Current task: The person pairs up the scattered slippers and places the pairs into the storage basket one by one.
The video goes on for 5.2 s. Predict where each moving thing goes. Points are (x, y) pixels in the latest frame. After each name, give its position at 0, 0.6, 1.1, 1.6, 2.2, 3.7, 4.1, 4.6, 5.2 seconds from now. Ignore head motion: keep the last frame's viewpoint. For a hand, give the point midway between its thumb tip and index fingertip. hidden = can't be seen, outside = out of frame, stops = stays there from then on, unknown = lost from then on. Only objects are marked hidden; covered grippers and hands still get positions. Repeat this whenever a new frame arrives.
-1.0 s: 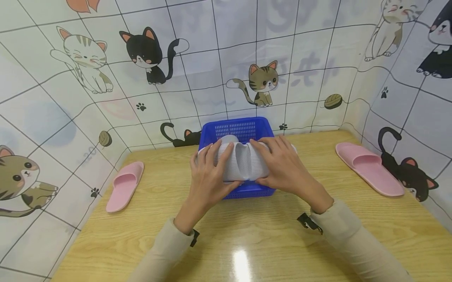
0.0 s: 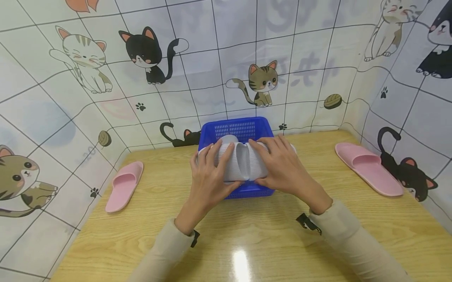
nested pair of white slippers: (244, 161) (243, 159) (244, 157) (248, 146) (260, 132) (253, 146) (254, 150) (254, 155) (254, 157)
left hand: (241, 165) (241, 163) (238, 159) (200, 140) (206, 154) stops
right hand: (256, 163) (255, 161) (256, 158) (263, 151) (272, 137) (252, 144) (249, 146) (249, 147) (247, 152)

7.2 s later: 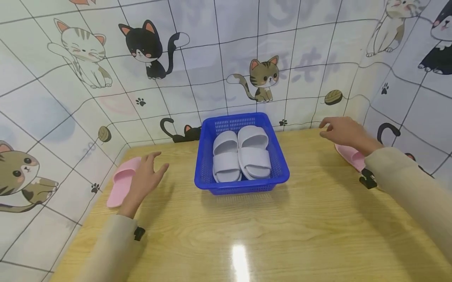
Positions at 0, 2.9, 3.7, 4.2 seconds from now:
pink slipper: (124, 182) (134, 175) (139, 153) (160, 145)
pink slipper: (357, 161) (358, 167) (346, 136) (327, 128)
left hand: (167, 158) (132, 172) (139, 154) (156, 147)
right hand: (324, 131) (352, 152) (349, 135) (333, 127)

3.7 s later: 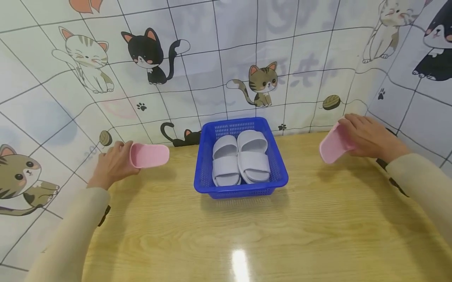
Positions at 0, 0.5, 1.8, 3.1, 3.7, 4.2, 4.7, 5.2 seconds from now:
pink slipper: (140, 157) (160, 149) (201, 145) (213, 147) (215, 147) stops
pink slipper: (343, 140) (323, 132) (284, 134) (274, 140) stops
left hand: (139, 157) (156, 150) (195, 147) (201, 149) (204, 149) stops
right hand: (346, 139) (331, 131) (299, 135) (292, 139) stops

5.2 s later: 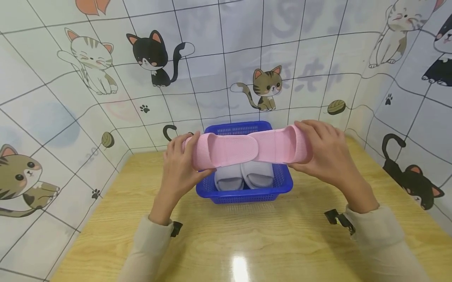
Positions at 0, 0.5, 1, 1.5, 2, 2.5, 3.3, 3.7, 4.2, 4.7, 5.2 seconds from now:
pink slipper: (221, 150) (222, 151) (223, 151) (224, 151) (224, 151) (225, 152) (227, 153) stops

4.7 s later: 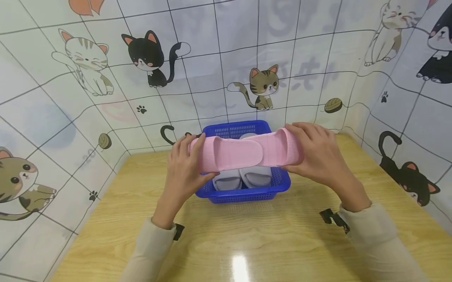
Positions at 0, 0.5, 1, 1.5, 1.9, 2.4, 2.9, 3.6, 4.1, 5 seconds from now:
right hand: (287, 149) (287, 149) (286, 149) (286, 150) (285, 150) (284, 150) (283, 151) (281, 153) stops

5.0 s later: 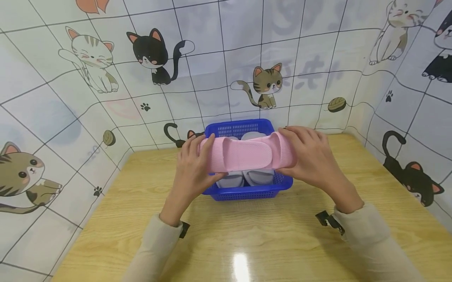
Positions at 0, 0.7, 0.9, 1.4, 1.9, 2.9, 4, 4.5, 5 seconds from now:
pink slipper: (234, 155) (235, 155) (235, 155) (236, 156) (237, 156) (238, 157) (241, 158) stops
left hand: (223, 156) (223, 157) (223, 157) (223, 157) (224, 157) (225, 159) (229, 159) stops

